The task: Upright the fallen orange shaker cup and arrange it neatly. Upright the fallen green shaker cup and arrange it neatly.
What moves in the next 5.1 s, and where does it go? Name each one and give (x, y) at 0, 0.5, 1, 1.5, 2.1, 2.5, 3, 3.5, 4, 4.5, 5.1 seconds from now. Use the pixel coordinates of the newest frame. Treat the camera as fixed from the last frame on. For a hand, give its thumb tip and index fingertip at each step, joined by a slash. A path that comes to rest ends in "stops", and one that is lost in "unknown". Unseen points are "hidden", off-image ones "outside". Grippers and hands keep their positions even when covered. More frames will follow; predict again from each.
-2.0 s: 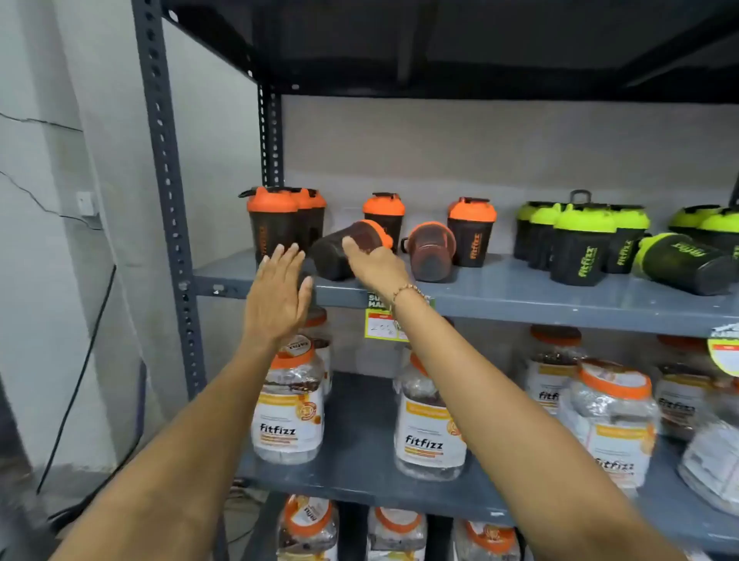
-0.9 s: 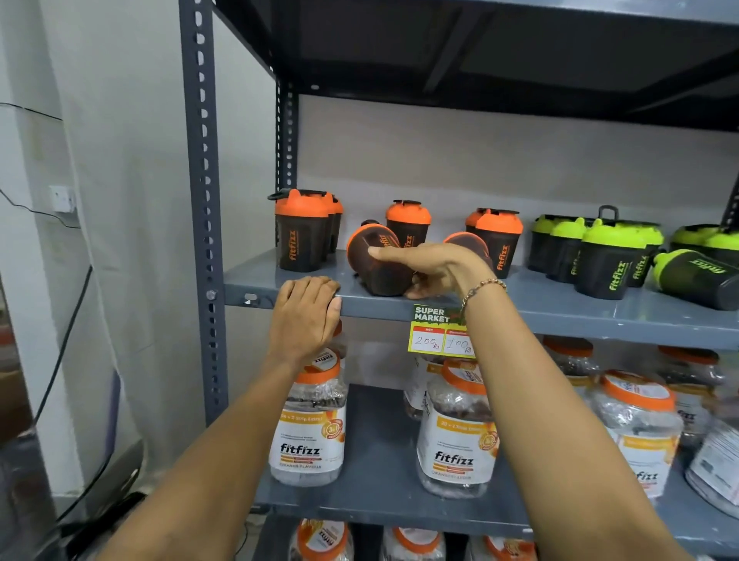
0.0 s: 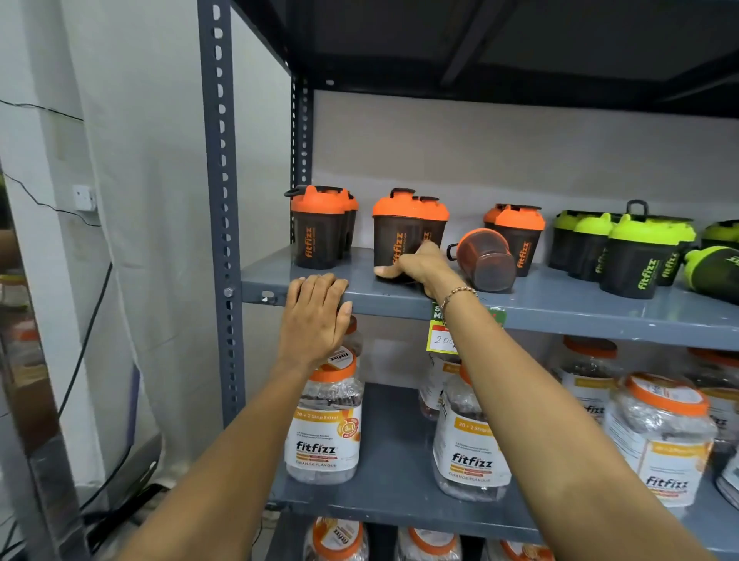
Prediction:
orange-lidded black shaker cup: (486, 259) (486, 259) (489, 259) (503, 254) (513, 217) (501, 237) (491, 244) stops
green-lidded black shaker cup: (716, 273) (716, 273) (716, 273) (716, 273) (716, 273) (716, 273) (716, 273) (716, 273) (716, 273) outside outside
left hand: (344, 301)/(338, 284) (352, 287)/(348, 285) (456, 310)/(446, 294) (451, 305)/(437, 296) (448, 309)/(434, 295) (450, 308)/(437, 295) (450, 305)/(439, 295) (586, 321)/(572, 307) (703, 322)/(680, 302) (704, 325)/(676, 313) (704, 330)/(674, 315)
right hand: (372, 273)/(397, 259) (398, 259)/(427, 243) (493, 238)/(506, 270) (497, 268)/(531, 250) (527, 230)/(511, 241) (479, 278)/(491, 262) (475, 286)/(487, 271) (622, 263)/(617, 250) outside outside outside

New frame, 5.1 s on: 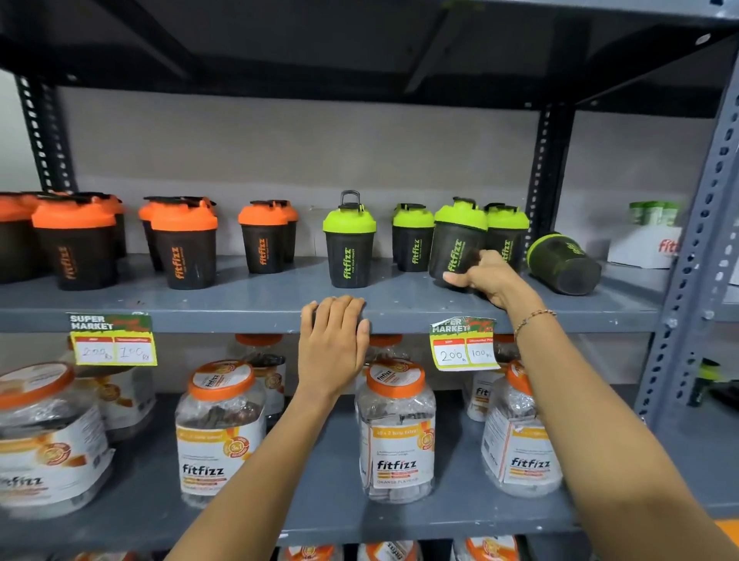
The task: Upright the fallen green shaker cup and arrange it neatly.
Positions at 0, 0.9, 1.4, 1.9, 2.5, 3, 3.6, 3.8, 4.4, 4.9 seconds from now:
green-lidded black shaker cup: (457, 243) (451, 248) (451, 248) (451, 248) (451, 248) (451, 248) (452, 247) (448, 243) (424, 245) (425, 244)
green-lidded black shaker cup: (563, 264) (563, 264) (550, 263) (550, 263) (556, 245) (545, 249) (547, 248) (548, 246) (521, 246) (522, 246)
left hand: (361, 316)/(354, 303) (437, 320)/(428, 308) (444, 317)/(424, 306) (448, 317)/(423, 309) (448, 318)/(425, 309) (448, 316)/(431, 308) (477, 262)/(419, 234) (482, 267)/(418, 242) (446, 281)/(398, 257) (445, 281)/(401, 262)
right hand: (442, 281)/(453, 264) (521, 260)/(514, 247) (569, 247)/(579, 268) (564, 249)/(568, 268) (548, 284)/(559, 276) (544, 288)/(555, 279) (532, 277)/(577, 260) (533, 275)/(577, 262) (506, 276)/(539, 267) (506, 280)/(535, 268)

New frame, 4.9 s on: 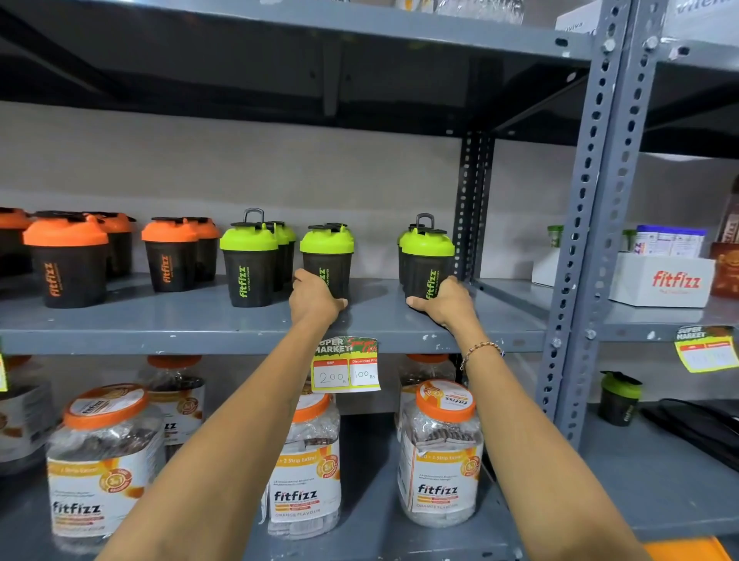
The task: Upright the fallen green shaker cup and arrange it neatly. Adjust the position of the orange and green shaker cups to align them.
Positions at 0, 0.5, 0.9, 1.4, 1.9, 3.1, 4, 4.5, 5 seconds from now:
orange-lidded black shaker cup: outside outside outside outside outside outside outside (5, 258) (60, 257)
orange-lidded black shaker cup: (68, 261) (68, 261) (68, 261) (59, 253) (97, 256) (143, 258) stops
left hand: (346, 300)/(304, 280) (344, 303)/(306, 283) (318, 293)/(287, 282) (88, 280)/outside (118, 287)/(64, 266) (154, 296)/(121, 278) outside outside outside
right hand: (407, 299)/(440, 288) (405, 299)/(433, 290) (400, 287)/(430, 281) (217, 286)/(280, 270) (220, 290)/(272, 276) (223, 294)/(269, 280) (49, 266)/(54, 267) outside outside/(23, 271)

